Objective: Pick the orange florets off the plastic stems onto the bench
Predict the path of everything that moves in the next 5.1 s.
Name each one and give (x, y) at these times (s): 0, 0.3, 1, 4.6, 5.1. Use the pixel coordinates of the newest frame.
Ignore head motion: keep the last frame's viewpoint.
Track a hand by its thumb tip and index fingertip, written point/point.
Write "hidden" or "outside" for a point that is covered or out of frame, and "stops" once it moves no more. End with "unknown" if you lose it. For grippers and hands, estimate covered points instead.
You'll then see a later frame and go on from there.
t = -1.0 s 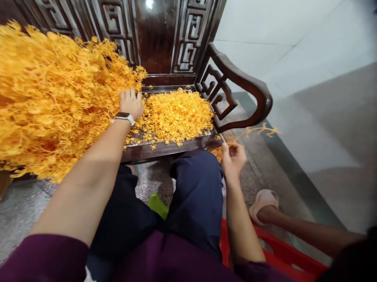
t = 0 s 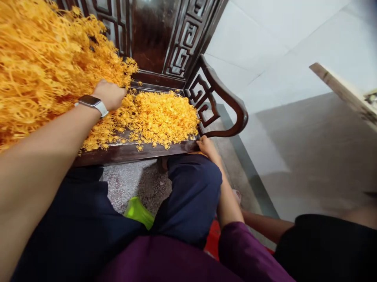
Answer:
orange plastic sprig with florets: hidden (124, 75) (156, 38) (217, 106) (211, 107)
left hand: (121, 100)/(119, 99) (118, 94)/(115, 93) (154, 13)/(147, 19) unknown
right hand: (198, 142)/(199, 142) (193, 124)/(193, 122) (151, 98)/(155, 97) (216, 95)/(218, 101) (208, 97)/(211, 100)

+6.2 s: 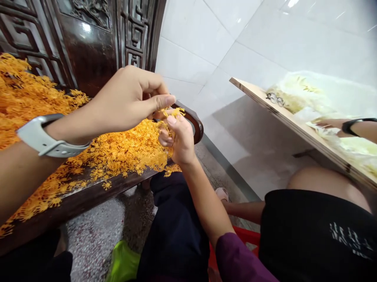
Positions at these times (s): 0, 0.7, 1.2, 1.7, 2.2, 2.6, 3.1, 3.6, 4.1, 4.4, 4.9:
orange plastic sprig with florets: (170, 125) (163, 147) (157, 144) (153, 142) (157, 140) (157, 145) (149, 149) (148, 153) (149, 152) (156, 143) (154, 137)
left hand: (172, 83)/(163, 108) (158, 102)/(153, 112) (142, 120)/(135, 122) (152, 123)/(140, 126) (156, 121)/(144, 128) (158, 124)/(141, 131) (152, 121)/(133, 133) (152, 122)/(133, 133) (152, 122)/(138, 132) (159, 117)/(142, 125) (156, 116)/(145, 123)
right hand: (166, 116)/(161, 119) (161, 114)/(165, 130) (144, 126)/(155, 129) (144, 128)/(150, 137) (154, 125)/(155, 128) (146, 124)/(149, 130) (140, 130)/(137, 135) (147, 130)/(132, 135) (154, 129)/(144, 141) (154, 119)/(153, 129) (150, 120)/(151, 128)

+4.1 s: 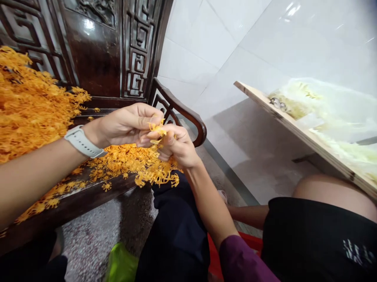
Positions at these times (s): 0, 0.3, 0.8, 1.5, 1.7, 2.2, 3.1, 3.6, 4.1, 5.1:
orange plastic sprig with florets: (156, 157) (162, 147) (159, 140) (157, 163) (149, 159) (153, 163) (159, 149) (161, 148) (159, 152) (159, 137)
left hand: (161, 125)/(145, 135) (167, 120)/(148, 128) (162, 119)/(149, 125) (160, 126)/(166, 132) (149, 135)/(140, 136) (137, 106)/(139, 96) (172, 135)/(148, 138) (170, 127)/(147, 132) (166, 129)/(143, 132) (162, 125)/(156, 124)
right hand: (162, 132)/(149, 144) (161, 122)/(158, 132) (155, 122)/(155, 130) (157, 131)/(172, 145) (150, 137)/(145, 142) (150, 134)/(147, 127) (159, 131)/(165, 131) (161, 133)/(166, 137) (158, 133)/(157, 135) (160, 136)/(161, 124)

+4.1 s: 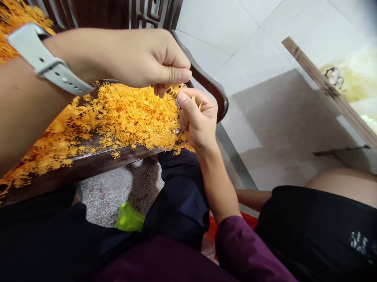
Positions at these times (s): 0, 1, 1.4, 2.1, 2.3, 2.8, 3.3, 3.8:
orange plastic sprig with florets: (176, 118) (177, 100) (179, 94) (184, 97) (179, 109) (182, 91) (181, 97) (182, 97)
left hand: (192, 83)/(160, 87) (182, 83)/(174, 83) (189, 70)/(174, 70) (198, 86)/(175, 84) (202, 87)/(176, 88) (207, 58)/(182, 71) (193, 76)/(178, 78) (197, 84)/(179, 84)
right hand: (179, 91)/(175, 96) (178, 98)/(181, 83) (186, 86)/(185, 83) (186, 90)/(199, 80) (184, 91)/(201, 72) (190, 82)/(184, 86) (192, 78)/(180, 93) (188, 83)/(185, 95)

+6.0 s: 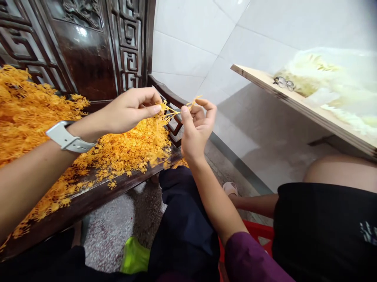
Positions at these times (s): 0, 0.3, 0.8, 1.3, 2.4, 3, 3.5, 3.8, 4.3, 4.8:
orange plastic sprig with florets: (170, 119) (163, 121) (155, 130) (150, 145) (157, 156) (158, 161) (160, 145) (166, 138) (165, 118) (159, 130)
left hand: (163, 110)/(161, 113) (164, 114)/(159, 117) (158, 112)/(152, 117) (138, 118)/(144, 122) (165, 116)/(156, 123) (153, 103)/(148, 109) (153, 113)/(146, 120) (177, 113)/(157, 127) (180, 109)/(163, 113) (180, 115)/(165, 115)
right hand: (185, 107)/(194, 97) (173, 117)/(170, 109) (162, 115)/(163, 121) (155, 122)/(157, 128) (158, 120)/(156, 127) (161, 115)/(158, 120) (172, 108)/(161, 122) (172, 111)/(175, 110) (169, 111)/(166, 108) (164, 115)/(161, 124)

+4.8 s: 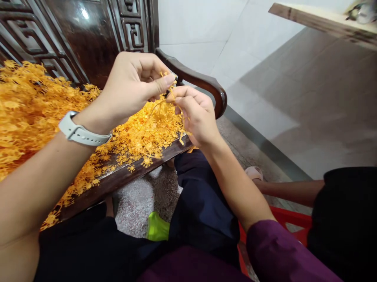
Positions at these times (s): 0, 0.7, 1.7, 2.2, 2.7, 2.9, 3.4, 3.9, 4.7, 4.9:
orange plastic sprig with florets: (168, 108) (166, 156) (178, 143) (173, 145) (175, 135) (175, 136) (168, 118) (160, 118) (168, 87) (173, 89)
left hand: (193, 82)/(173, 88) (173, 79)/(166, 88) (187, 100)/(169, 102) (166, 90)/(165, 93) (138, 94)/(137, 96) (156, 105)/(149, 109) (171, 102)/(160, 102) (169, 99)/(158, 100) (165, 69)/(156, 87) (170, 77)/(158, 89)
right hand: (173, 89)/(170, 102) (164, 95)/(166, 104) (168, 90)/(177, 110) (172, 91)/(172, 104) (172, 98)/(175, 102) (175, 94)/(176, 98) (174, 94)/(177, 91) (166, 99)/(168, 100) (168, 90)/(173, 103) (171, 91)/(180, 97)

